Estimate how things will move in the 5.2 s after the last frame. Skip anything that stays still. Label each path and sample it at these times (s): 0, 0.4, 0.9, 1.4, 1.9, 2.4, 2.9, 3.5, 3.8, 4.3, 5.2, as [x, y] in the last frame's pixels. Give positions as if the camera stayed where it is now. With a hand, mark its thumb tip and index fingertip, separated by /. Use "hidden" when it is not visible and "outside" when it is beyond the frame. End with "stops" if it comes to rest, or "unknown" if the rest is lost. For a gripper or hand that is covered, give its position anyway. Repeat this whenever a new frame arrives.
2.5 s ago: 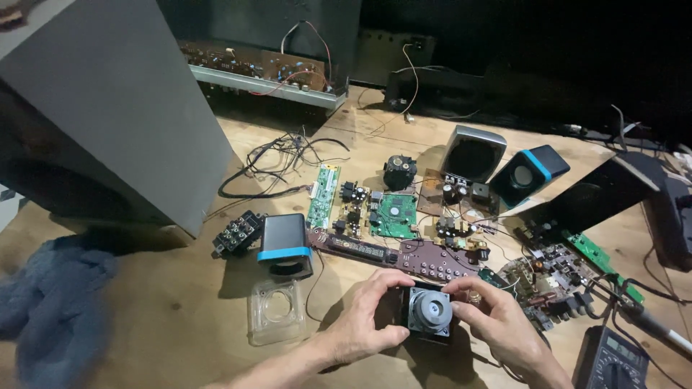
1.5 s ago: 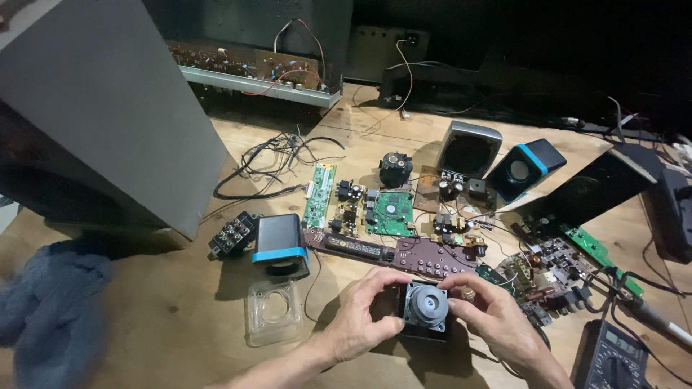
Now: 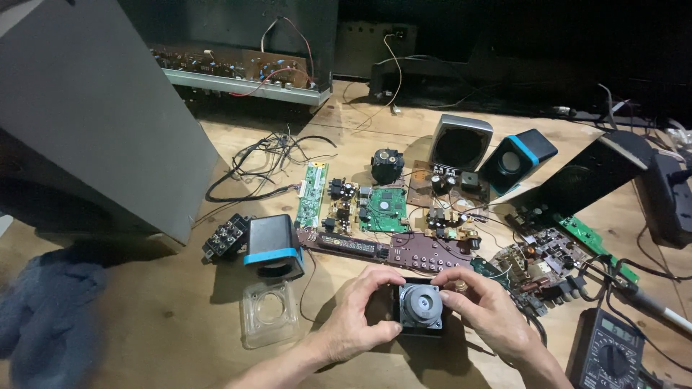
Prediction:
clear-handled screwdriver with brass cap: [458, 287] [459, 287] [459, 287] [459, 286] [460, 286] [509, 289] [506, 269] [485, 271] [478, 272] [484, 268] [426, 272]
right hand: [442, 293]/[434, 288] [442, 292]/[434, 288] [441, 292]/[434, 289] [441, 291]/[434, 288] [448, 292]/[439, 282] [527, 266]/[500, 267] [530, 249]/[500, 254] [476, 259]/[466, 270] [472, 259]/[462, 271] [487, 257]/[475, 257] [422, 257]/[423, 261]

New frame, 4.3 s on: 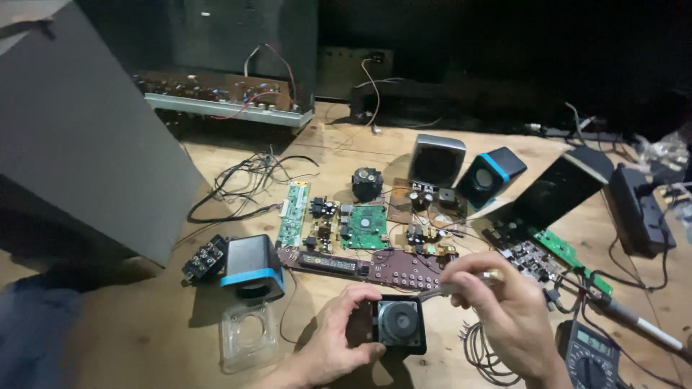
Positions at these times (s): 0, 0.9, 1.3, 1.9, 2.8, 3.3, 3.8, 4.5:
small gray speaker driver in black housing: [399, 323] [385, 327] stops
clear-handled screwdriver with brass cap: [454, 287] [400, 292] [404, 288] [403, 287] [398, 287] [398, 286] [397, 288] [454, 292]
right hand: [457, 276]/[446, 276] [395, 277]/[398, 281] [404, 268]/[401, 274] [402, 266]/[400, 272] [397, 267]/[397, 270] [395, 268]/[397, 272] [387, 283]/[387, 261] [460, 277]/[467, 259]

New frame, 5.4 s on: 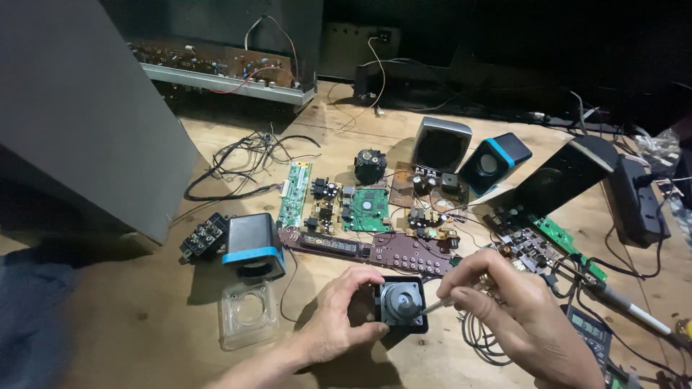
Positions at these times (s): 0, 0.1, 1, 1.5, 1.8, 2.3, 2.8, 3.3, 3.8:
clear-handled screwdriver with brass cap: [454, 298] [454, 299] [467, 301] [461, 305] [460, 305] [481, 301] [390, 388] [396, 384] [414, 380]
right hand: [457, 286]/[444, 291] [455, 285]/[447, 288] [470, 288]/[469, 282] [461, 292]/[460, 287] [455, 298]/[459, 289] [481, 293]/[478, 273] [362, 380]/outside [366, 377]/[382, 388] [401, 382]/[405, 381]

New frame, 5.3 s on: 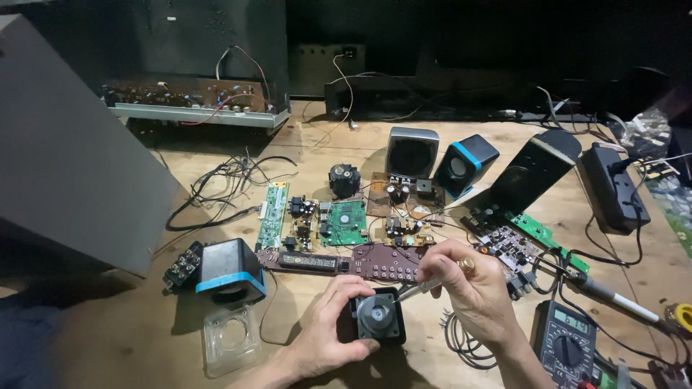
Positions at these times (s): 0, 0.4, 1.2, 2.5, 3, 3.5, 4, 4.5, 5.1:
small gray speaker driver in black housing: [378, 316] [378, 315] [378, 317] [378, 317] [378, 317] [379, 317] [379, 317] [377, 319] [361, 315]
clear-handled screwdriver with brass cap: [432, 282] [433, 283] [443, 291] [440, 291] [447, 282] [439, 284] [434, 276] [440, 255] [371, 248]
left hand: [372, 343]/[372, 295] [366, 336]/[373, 295] [368, 340]/[374, 295] [368, 339]/[375, 297] [368, 338]/[376, 297] [371, 338]/[376, 297] [371, 338]/[377, 297] [365, 343]/[369, 295] [350, 338]/[351, 295]
right hand: [434, 259]/[419, 276] [434, 260]/[418, 279] [462, 248]/[439, 281] [452, 248]/[438, 281] [471, 244]/[453, 270] [460, 247]/[439, 275] [427, 260]/[428, 270] [446, 236]/[434, 253] [363, 226]/[364, 242]

